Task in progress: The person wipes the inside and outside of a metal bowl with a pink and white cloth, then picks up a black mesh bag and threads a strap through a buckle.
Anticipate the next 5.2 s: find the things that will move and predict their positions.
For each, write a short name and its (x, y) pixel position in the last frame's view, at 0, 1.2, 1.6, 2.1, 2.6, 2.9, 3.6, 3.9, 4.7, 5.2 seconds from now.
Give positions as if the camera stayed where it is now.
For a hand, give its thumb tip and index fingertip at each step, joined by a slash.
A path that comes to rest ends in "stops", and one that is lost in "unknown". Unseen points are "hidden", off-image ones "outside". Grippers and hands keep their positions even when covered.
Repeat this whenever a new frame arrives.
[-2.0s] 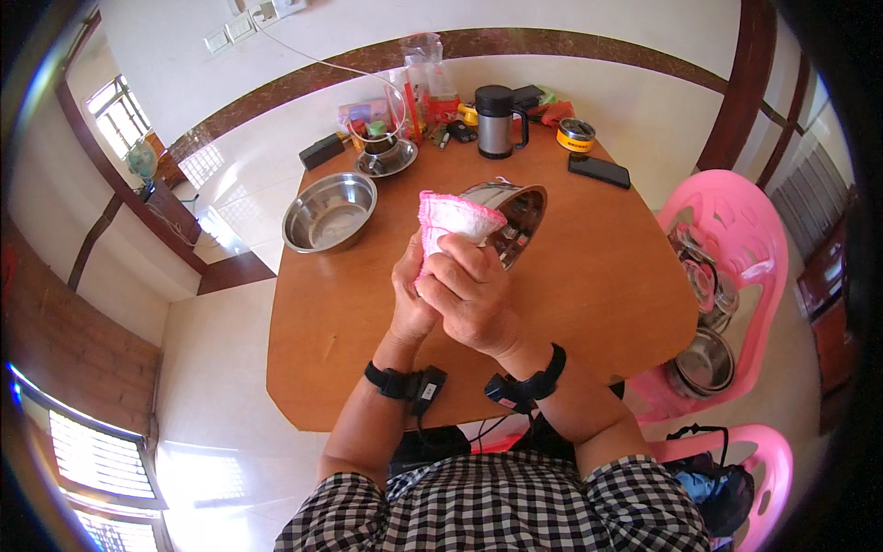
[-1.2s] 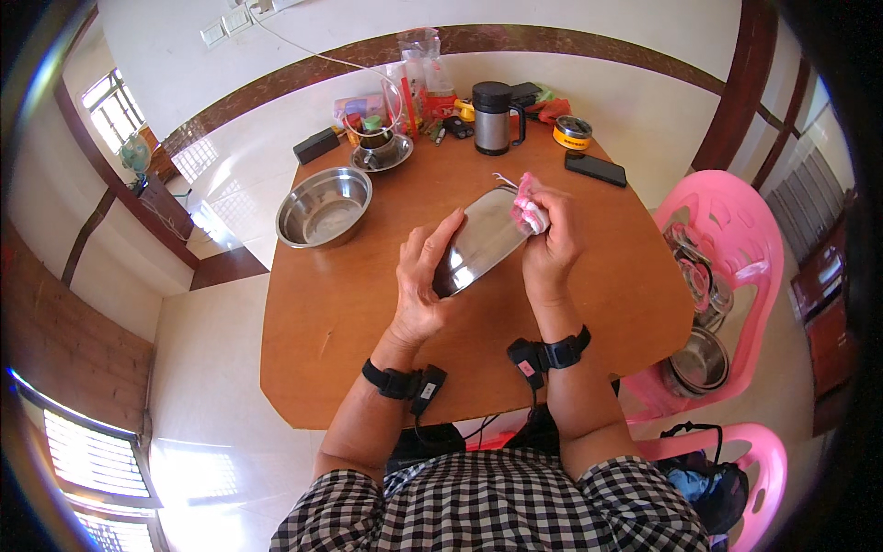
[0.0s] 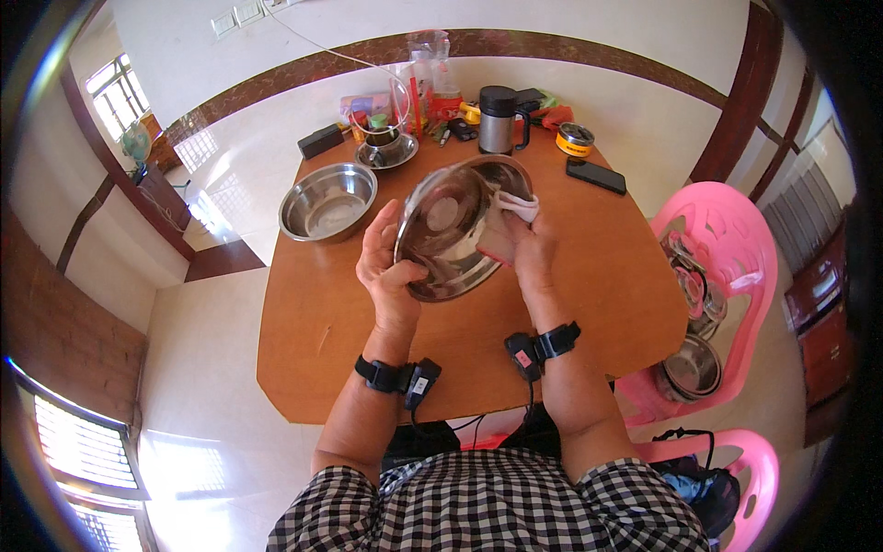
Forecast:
stainless steel bowl: (462, 228) (449, 195) (464, 196) (462, 199) (456, 210) (446, 219) (460, 229) (478, 243) (493, 247) (495, 244)
pink and white cloth: (505, 225) (477, 245) (491, 238) (497, 238) (513, 228) (525, 221) (452, 234) (469, 218) (469, 221) (451, 224)
left hand: (411, 265)/(394, 201) (449, 270)/(432, 231) (458, 265)/(429, 211) (454, 265)/(426, 214) (421, 268)/(426, 232) (402, 255)/(408, 226) (410, 253)/(420, 227) (431, 271)/(432, 219) (445, 265)/(445, 219) (444, 259)/(445, 224)
right hand: (505, 210)/(507, 195) (473, 233)/(468, 225) (487, 222)/(485, 210) (495, 218)/(495, 208) (510, 207)/(513, 198) (531, 201)/(534, 192) (448, 261)/(442, 247) (456, 252)/(449, 225) (462, 236)/(472, 197) (454, 243)/(449, 204)

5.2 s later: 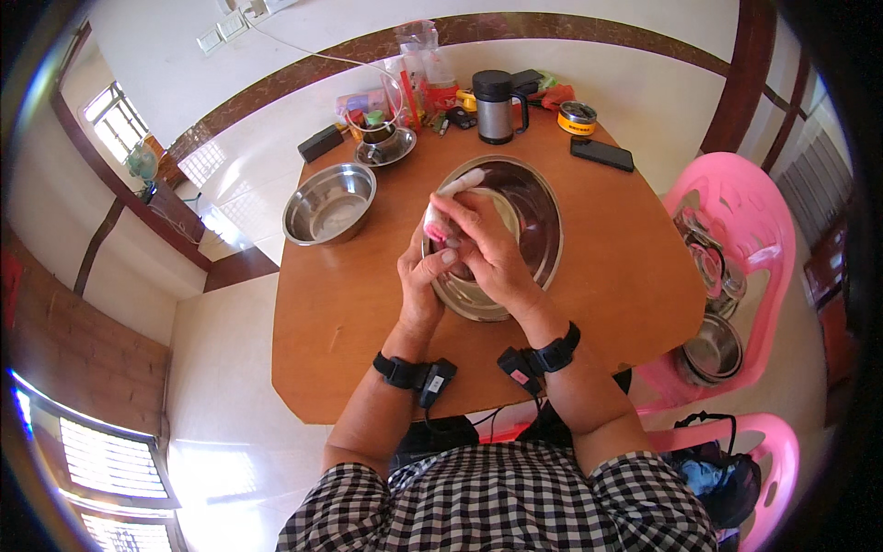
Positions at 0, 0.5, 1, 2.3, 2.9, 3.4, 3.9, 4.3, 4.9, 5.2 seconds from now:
stainless steel bowl: (497, 235) (490, 250) (367, 206) (546, 134) (744, 337) (712, 338) (703, 344) (707, 344) (723, 352) (716, 348)
pink and white cloth: (444, 218) (507, 211) (431, 254) (460, 277) stops
left hand: (444, 254)/(446, 217) (457, 286)/(443, 209) (344, 251)/(343, 235) (375, 218)/(409, 210) (411, 236)/(424, 223) (422, 241)/(431, 230) (426, 244)/(432, 233) (427, 245)/(433, 234) (453, 248)/(455, 240) (443, 241)/(447, 230)
right hand: (453, 236)/(442, 198) (533, 195)/(543, 174) (443, 241)/(454, 252) (585, 191)/(569, 189) (755, 365)/(756, 367) (730, 352)/(728, 356) (723, 353)/(728, 359) (722, 360)/(730, 367) (728, 366)/(732, 368) (741, 340)/(747, 341)

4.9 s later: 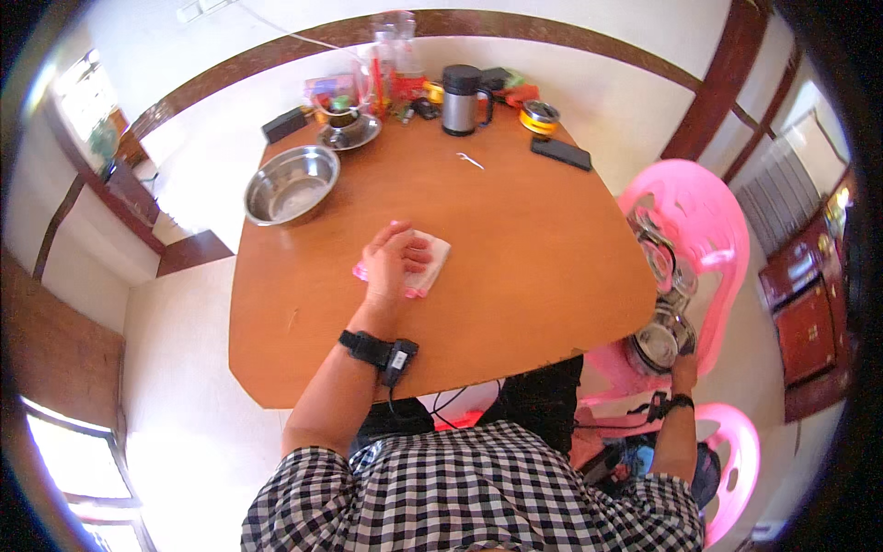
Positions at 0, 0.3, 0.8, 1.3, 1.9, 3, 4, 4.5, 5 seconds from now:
stainless steel bowl: (291, 186) (291, 186) (291, 186) (291, 186) (283, 201) (367, 180) (396, 193) (347, 180) (368, 179)
pink and white cloth: (418, 264) (418, 264) (418, 264) (387, 263) (389, 257) (447, 196) (412, 207) (380, 212) (403, 222)
left hand: (398, 235)/(399, 227) (388, 228)/(391, 218) (285, 223)/(282, 219) (276, 227)/(287, 223) (288, 233)/(288, 236) (347, 239)/(337, 213) (363, 248)/(339, 190) (328, 239)/(299, 198) (348, 245)/(298, 193)
right hand: (668, 352)/(673, 354) (681, 327)/(687, 329) (465, 235)/(461, 232) (377, 270)/(376, 259) (387, 273)/(387, 262) (453, 183)/(453, 178) (416, 229)/(406, 201) (391, 238)/(386, 230) (409, 214)/(417, 207)

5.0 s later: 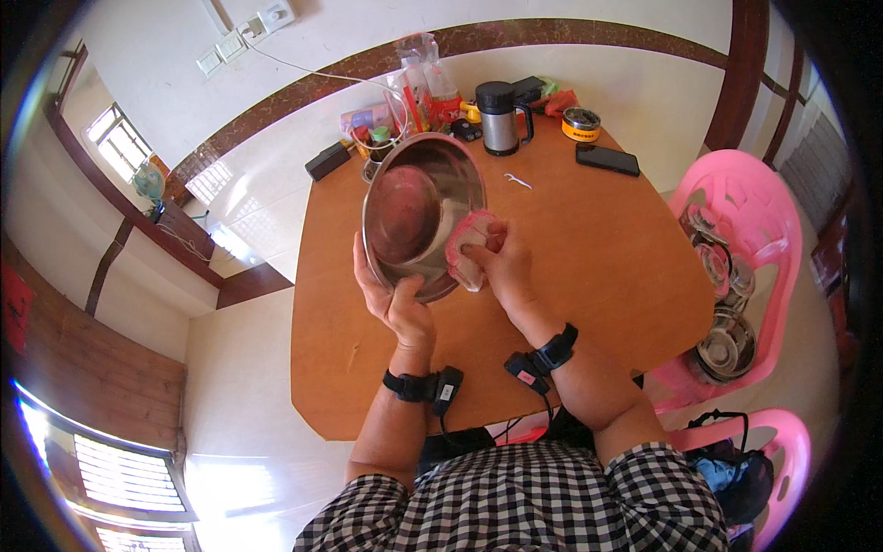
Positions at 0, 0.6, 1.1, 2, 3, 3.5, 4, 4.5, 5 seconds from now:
stainless steel bowl: (424, 217) (453, 219) (465, 217) (440, 207) (483, 234) (498, 212) (470, 256) (496, 259) (467, 225)
pink and white cloth: (468, 248) (503, 227) (504, 233) (471, 263) (548, 189) (434, 223) (428, 241) (449, 239) (509, 170)
left hand: (411, 281)/(358, 234) (427, 282)/(381, 220) (437, 283)/(412, 226) (445, 275)/(391, 221) (438, 288)/(417, 216) (442, 250)/(408, 210) (446, 251)/(395, 205) (461, 263)/(419, 206) (416, 273)/(376, 217)
right hand: (472, 242)/(480, 234) (491, 222)/(492, 214) (488, 230)/(487, 218) (464, 253)/(464, 245) (533, 193)/(533, 164) (421, 300)/(404, 285) (441, 254)/(410, 240) (437, 264)/(438, 259) (491, 161)/(509, 154)

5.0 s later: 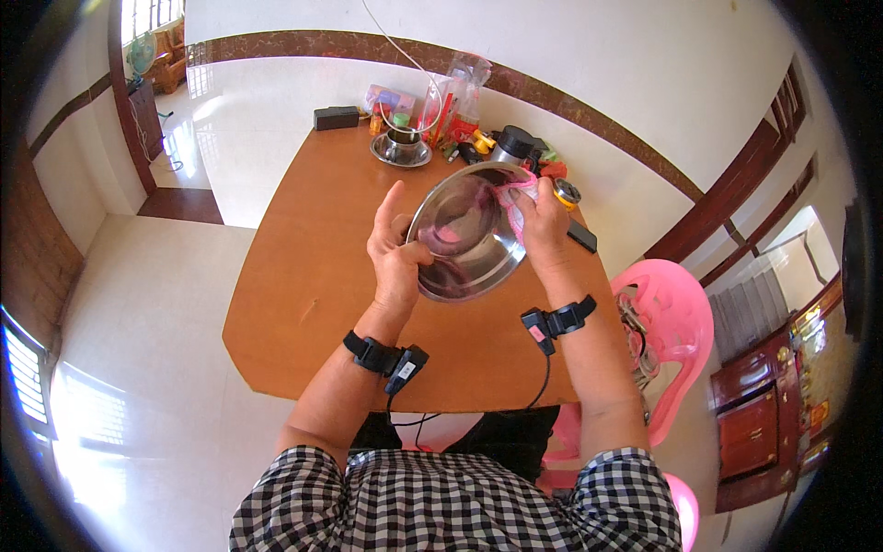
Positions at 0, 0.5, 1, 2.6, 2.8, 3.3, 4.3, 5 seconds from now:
stainless steel bowl: (472, 232) (435, 206) (443, 215) (442, 231) (470, 267) (439, 213) (684, 317) (635, 411)
pink and white cloth: (521, 204) (445, 262) (477, 255) (500, 246) (489, 256) (463, 277) stops
left hand: (421, 252)/(400, 188) (395, 244)/(367, 189) (395, 242)/(386, 200) (406, 269)/(415, 261) (424, 280)/(437, 273) (403, 247)/(413, 236) (448, 243)/(465, 250) (454, 260)/(458, 260)
right hand: (513, 191)/(527, 192) (450, 243)/(439, 236) (500, 233)/(489, 226) (508, 247)/(498, 230) (512, 250)/(504, 231) (507, 235)/(496, 242) (678, 361)/(678, 357) (645, 433)/(644, 435)

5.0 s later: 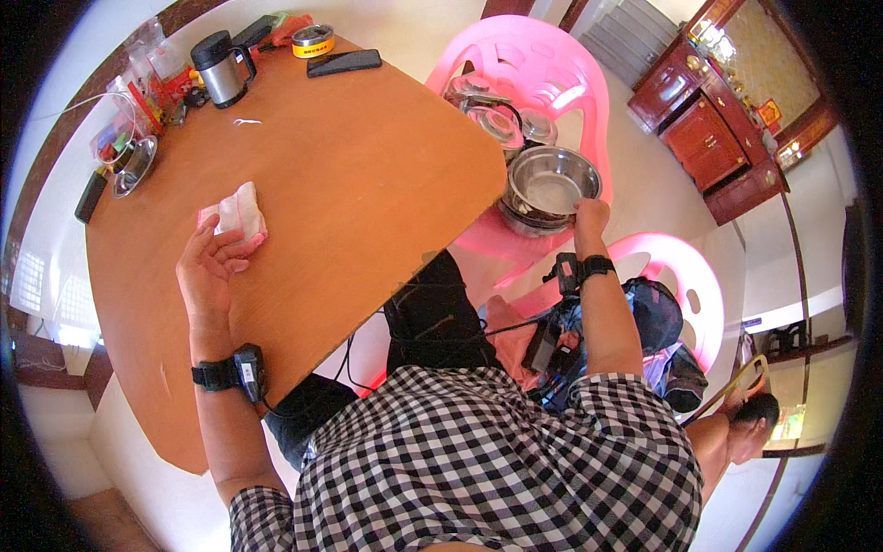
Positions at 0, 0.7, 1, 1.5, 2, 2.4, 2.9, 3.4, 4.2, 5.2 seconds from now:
stainless steel bowl: (552, 185) (534, 190) (540, 192) (513, 202) stops
left hand: (205, 228)/(220, 216) (203, 243)/(213, 229) (214, 243)/(219, 228) (217, 235)/(218, 219) (205, 226)/(205, 213) (205, 245)/(203, 233) (229, 257)/(227, 243) (235, 293)/(238, 275) (269, 355)/(240, 318) (363, 378)/(364, 354)
right hand: (580, 201)/(581, 203) (556, 197)/(556, 205) (563, 202)/(564, 213) (501, 169)/(499, 162) (242, 366)/(226, 324) (244, 364)/(221, 337) (255, 349)/(233, 327) (259, 351)/(241, 332) (276, 387)/(245, 359) (301, 408)/(296, 400)

